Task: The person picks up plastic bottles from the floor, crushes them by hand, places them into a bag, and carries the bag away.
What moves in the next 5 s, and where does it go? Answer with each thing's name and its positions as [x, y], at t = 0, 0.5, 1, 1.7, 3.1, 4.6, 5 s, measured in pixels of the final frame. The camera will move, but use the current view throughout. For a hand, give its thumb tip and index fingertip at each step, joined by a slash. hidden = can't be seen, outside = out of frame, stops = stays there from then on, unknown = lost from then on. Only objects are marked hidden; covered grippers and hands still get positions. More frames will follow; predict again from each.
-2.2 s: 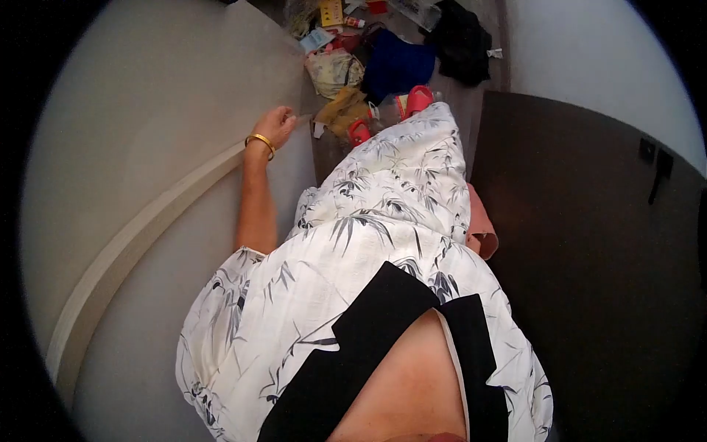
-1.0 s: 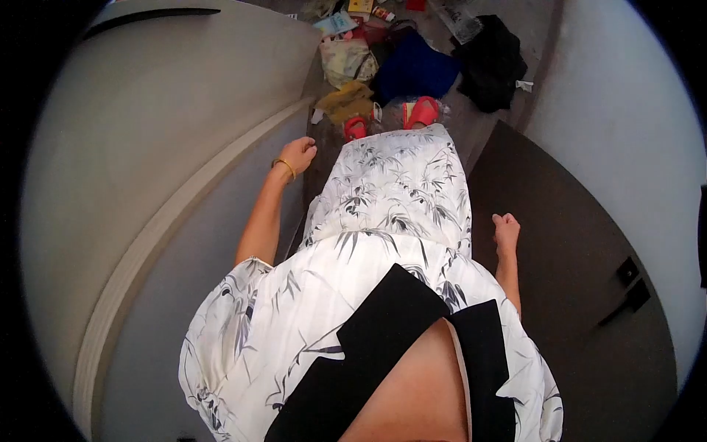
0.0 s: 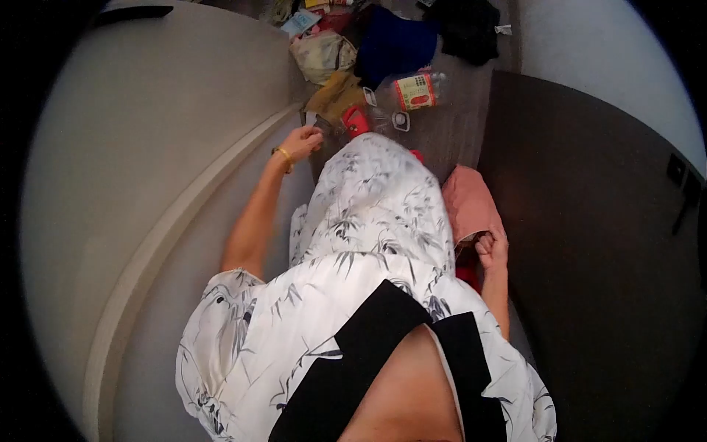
large clear plastic bottle with red and yellow label: [411, 92] [411, 92] [409, 90] [459, 140] [417, 205] [562, 305] [577, 314]
red bottle cap: hidden hidden hidden [482, 147] [440, 327] [536, 360] [587, 320]
left hand: [321, 134]/[323, 132] [358, 107]/[358, 108] [363, 83]/[367, 89] [469, 201]/[484, 189] [416, 333]/[465, 336] [483, 369]/[567, 361] [563, 339]/[603, 306]
right hand: [490, 224]/[494, 233] [428, 218]/[433, 235] [423, 226]/[426, 244] [492, 172]/[491, 160] [465, 306]/[463, 281] [545, 327]/[613, 308] [544, 316]/[635, 299]

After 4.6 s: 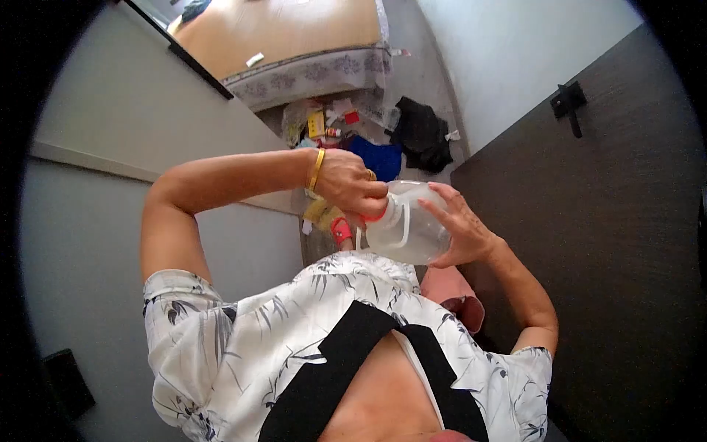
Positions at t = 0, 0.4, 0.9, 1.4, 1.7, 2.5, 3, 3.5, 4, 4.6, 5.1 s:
large clear plastic bottle with red and yellow label: [411, 223] [407, 215] [441, 195] [440, 200] [433, 205] [426, 221] [363, 197] stops
red bottle cap: [372, 213] [377, 191] [381, 170] [369, 182] [364, 170] [320, 223] [312, 228] [286, 201] [302, 195] [286, 197] [309, 255]
left hand: [360, 228]/[377, 204] [383, 208]/[375, 182] [379, 191]/[386, 161] [373, 169]/[364, 186] [366, 153]/[360, 175] [318, 213]/[320, 222] [309, 218]/[311, 227] [279, 192]/[288, 201] [294, 187]/[302, 197] [280, 187]/[290, 198] [301, 238]/[308, 251]
right hand: [434, 262]/[421, 204] [427, 253]/[427, 194] [430, 227]/[431, 180] [427, 233]/[425, 188] [427, 236]/[431, 189] [420, 234]/[429, 205] [436, 278]/[443, 273] [442, 284]/[447, 280] [439, 284]/[442, 282] [421, 257]/[421, 257] [451, 261]/[450, 263]

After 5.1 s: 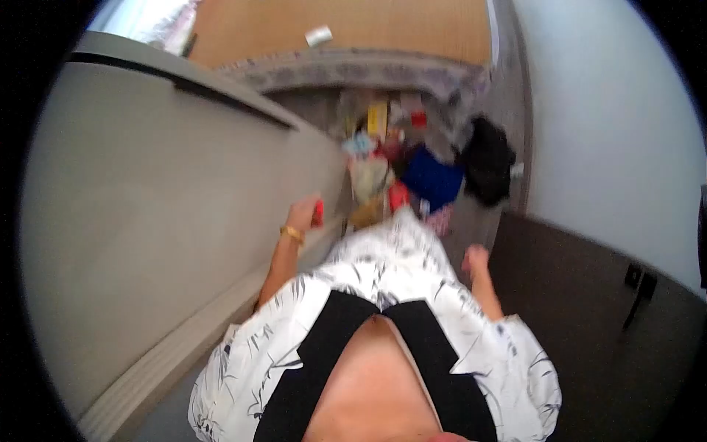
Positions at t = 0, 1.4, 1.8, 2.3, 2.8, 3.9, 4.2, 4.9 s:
large clear plastic bottle with red and yellow label: [380, 164] [380, 164] [380, 164] [380, 164] [387, 176] [401, 122] [474, 213] [567, 345]
red bottle cap: [318, 212] [324, 209] [313, 166] [321, 185] hidden hidden [339, 216] hidden
pink fabric bag: [450, 260] [450, 260] [450, 260] [450, 260] [450, 260] [450, 260] [450, 260] [515, 260]
left hand: [313, 194]/[317, 208] [325, 193]/[330, 197] [311, 153]/[323, 168] [326, 167]/[327, 175] [351, 168]/[340, 174] [358, 176]/[353, 154] [359, 199]/[367, 200] [507, 254]/[501, 250]
right hand: [465, 250]/[463, 252] [468, 321]/[468, 318] [475, 301]/[477, 297] [522, 257]/[522, 253] [404, 142]/[411, 152] [399, 155]/[410, 115] [483, 238]/[517, 214] [583, 372]/[592, 364]

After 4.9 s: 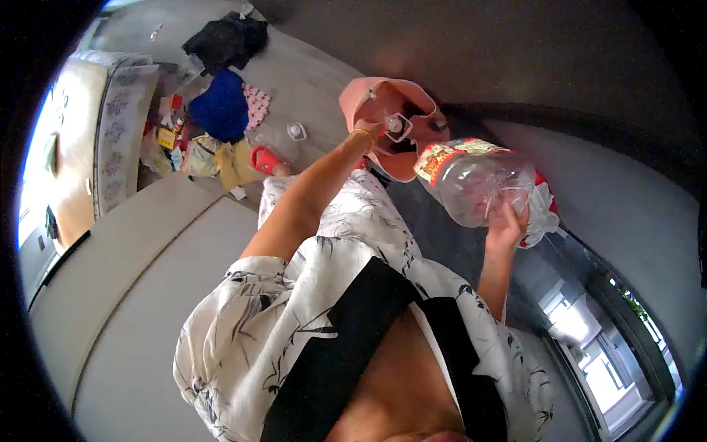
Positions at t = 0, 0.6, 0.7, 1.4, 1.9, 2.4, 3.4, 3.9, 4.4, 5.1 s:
large clear plastic bottle with red and yellow label: [475, 180] [413, 150] [417, 149] [450, 164] [405, 175] [401, 175] [424, 138] [422, 131] stops
pink fabric bag: [393, 124] [390, 114] [390, 114] [385, 116] [383, 113] [383, 114] [391, 121] [389, 125] [395, 124] [398, 132]
left hand: [384, 122]/[381, 120] [355, 158]/[357, 146] [351, 162]/[351, 150] [383, 144]/[382, 139] [434, 95]/[419, 91] [417, 83]/[420, 87] [414, 93]/[423, 97] [346, 141]/[358, 142] [240, 290]/[238, 287] [269, 283]/[268, 280]
right hand: [504, 203]/[519, 188] [437, 152]/[446, 140] [428, 153]/[439, 143] [458, 163]/[473, 154] [412, 184]/[418, 162] [405, 182]/[406, 159] [422, 135]/[438, 123] [426, 126]/[436, 119] [376, 149]/[374, 134] [372, 137]/[370, 134]

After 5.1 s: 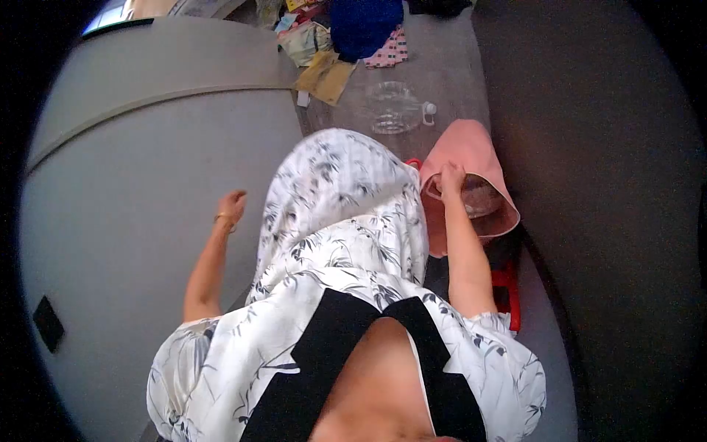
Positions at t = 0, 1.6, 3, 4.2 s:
large clear plastic bottle with red and yellow label: [478, 198] [478, 198] hidden [467, 159]
clear unlabelled plastic bottle with white handle: [397, 108] [412, 154] [478, 210] [421, 167]
pink fabric bag: [468, 182] [484, 161] [473, 179] [425, 142]
left hand: [242, 197]/[244, 194] [372, 182]/[371, 193] [419, 205]/[416, 205] [338, 120]/[339, 121]
right hand: [443, 165]/[444, 160] [392, 206]/[413, 200] [487, 214]/[471, 216] [511, 239]/[512, 245]

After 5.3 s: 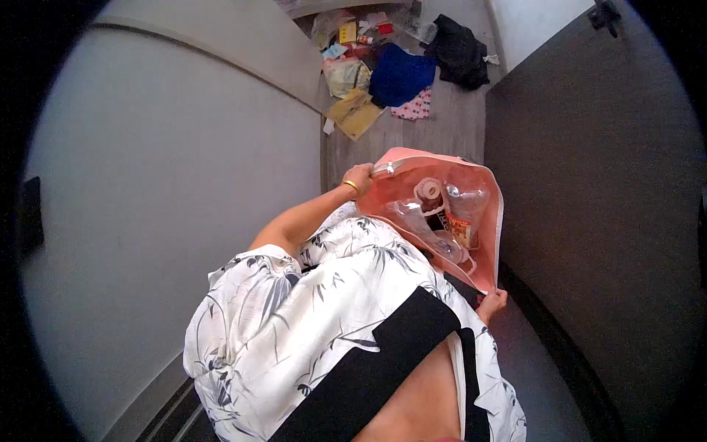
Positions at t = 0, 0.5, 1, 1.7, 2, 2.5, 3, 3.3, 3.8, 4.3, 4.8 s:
large clear plastic bottle with red and yellow label: [465, 212] [476, 229] [484, 237] [469, 271] [442, 305] [422, 334] [396, 350] [385, 394] [368, 436] outside outside
clear unlabelled plastic bottle with white handle: [425, 230] [433, 239] [436, 245] [427, 258] [403, 274] [400, 289] [397, 303] [387, 347] [380, 398] [379, 408] [418, 439]
pink fabric bag: [435, 215] [448, 218] [458, 228] [452, 253] [435, 288] [430, 321] [408, 348] [393, 398] outside outside outside
left hand: [370, 177]/[369, 174] [401, 174]/[392, 174] [419, 169]/[421, 156] [447, 180]/[451, 173] [454, 203]/[463, 198] [469, 240]/[472, 238] [465, 274]/[471, 269] [451, 334]/[452, 329] [461, 405]/[457, 406] [468, 429]/[466, 429] [518, 421]/[518, 423]
right hand: [495, 288]/[494, 292] [489, 300]/[488, 305] [488, 298]/[489, 296] [449, 319]/[450, 326] [420, 354]/[416, 353] [382, 380]/[383, 383] [343, 375]/[345, 372] [323, 411]/[325, 407] [285, 419]/[280, 423] [277, 413]/[271, 413] outside

